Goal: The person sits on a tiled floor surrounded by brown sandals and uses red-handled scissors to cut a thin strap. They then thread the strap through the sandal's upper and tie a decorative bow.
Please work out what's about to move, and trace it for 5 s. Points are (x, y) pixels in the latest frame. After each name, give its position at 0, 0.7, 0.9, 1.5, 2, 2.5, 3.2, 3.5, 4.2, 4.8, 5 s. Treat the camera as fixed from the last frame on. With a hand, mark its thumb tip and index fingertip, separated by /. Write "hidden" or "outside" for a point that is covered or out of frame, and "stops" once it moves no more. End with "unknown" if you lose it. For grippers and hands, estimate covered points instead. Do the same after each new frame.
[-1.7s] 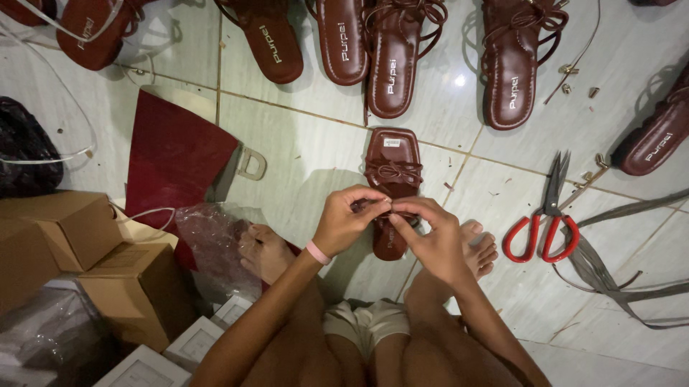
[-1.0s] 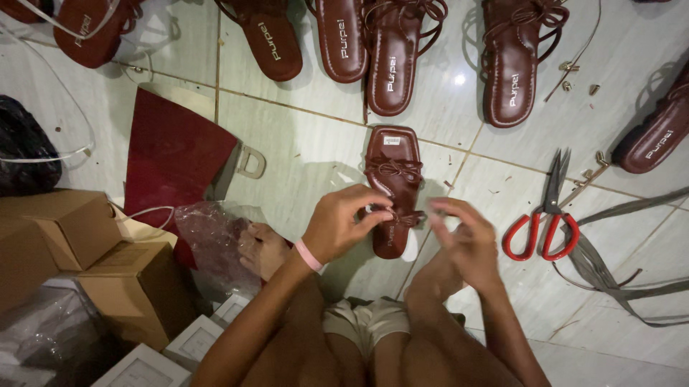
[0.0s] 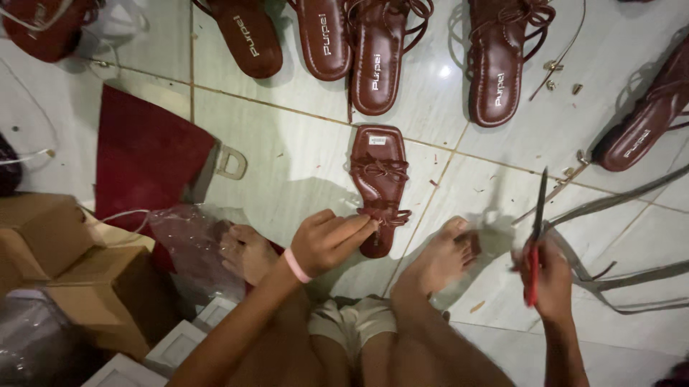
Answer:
red-handled scissors: (535, 241) (440, 286) (440, 286) (438, 287) (440, 282) (461, 274) (497, 230) (519, 229) (524, 227) (543, 225) (536, 225)
small gold cord end cap: hidden (378, 225) (377, 225) (376, 227) (378, 232) (377, 223) (377, 211) (377, 206) (380, 203) (376, 198) (375, 199)
left hand: (358, 233)/(372, 221) (359, 237)/(369, 227) (359, 238)/(370, 228) (363, 239)/(369, 230) (362, 241)/(372, 232) (364, 239)/(370, 230) (371, 212)/(374, 203) (370, 217)/(378, 207) (381, 214)/(378, 208) (369, 203)/(372, 196) (371, 207)/(375, 192)
right hand: (519, 251)/(522, 255) (451, 297)/(435, 317) (453, 299)/(442, 316) (441, 329)/(446, 280) (436, 315)/(455, 282) (451, 289)/(465, 285) (517, 232)/(480, 253) (536, 230)/(503, 254) (536, 229)/(501, 245) (524, 224)/(512, 231) (512, 226)/(514, 237)

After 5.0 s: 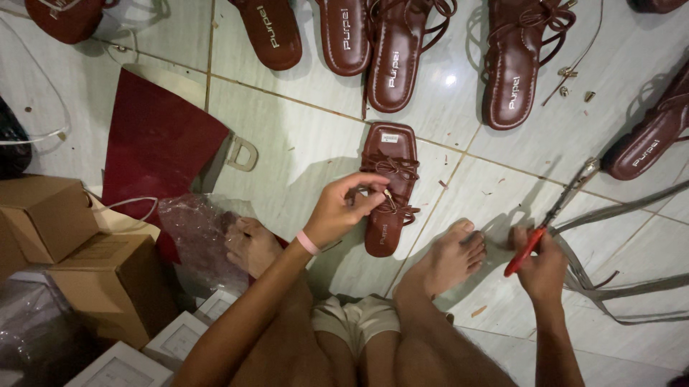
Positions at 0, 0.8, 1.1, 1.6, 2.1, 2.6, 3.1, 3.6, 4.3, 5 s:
red-handled scissors: (543, 227) (521, 217) (521, 217) (517, 218) (518, 217) (517, 218) (518, 216) (519, 218) (515, 217) (522, 225)
left hand: (382, 200)/(387, 186) (394, 206)/(394, 187) (389, 203)/(392, 186) (384, 205)/(394, 189) (393, 201)/(394, 181) (378, 192)/(380, 180) (387, 213)/(390, 200) (386, 207)/(391, 199) (381, 199)/(387, 193) (403, 215)/(401, 195)
right hand: (518, 228)/(519, 239) (500, 228)/(519, 242) (499, 228)/(518, 241) (498, 227)/(517, 240) (500, 226)/(517, 239) (500, 226)/(517, 239) (501, 225)/(518, 237) (502, 225)/(519, 239) (500, 227)/(518, 239) (511, 239)/(532, 237)

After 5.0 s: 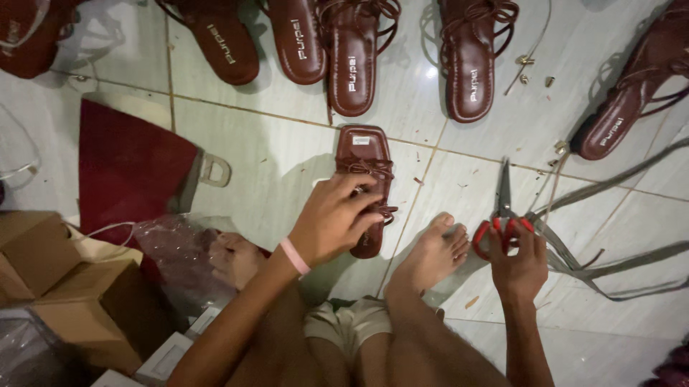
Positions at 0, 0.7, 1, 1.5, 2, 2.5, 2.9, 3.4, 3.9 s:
red-handled scissors: (503, 215) (502, 207) (502, 207) (502, 207) (502, 207) (502, 207) (502, 207) (493, 228) (501, 237)
brown sandal with bows: (364, 186) (362, 184) (354, 187) (337, 187) (319, 237) (334, 221) (332, 200) (328, 177) (323, 146)
left hand: (377, 217)/(374, 198) (378, 222)/(378, 207) (376, 226)/(373, 212) (365, 221)/(359, 209) (361, 254)/(362, 235) (367, 254)/(366, 245) (369, 228)/(368, 221) (388, 193)/(393, 180) (379, 175)/(385, 149)
right hand: (491, 231)/(512, 227) (534, 95)/(551, 82) (537, 83)/(552, 76) (538, 98)/(532, 101) (380, 213)/(374, 216) (365, 199)/(365, 198) (435, 215)/(439, 212) (496, 265)/(528, 254) (505, 255)/(523, 259)

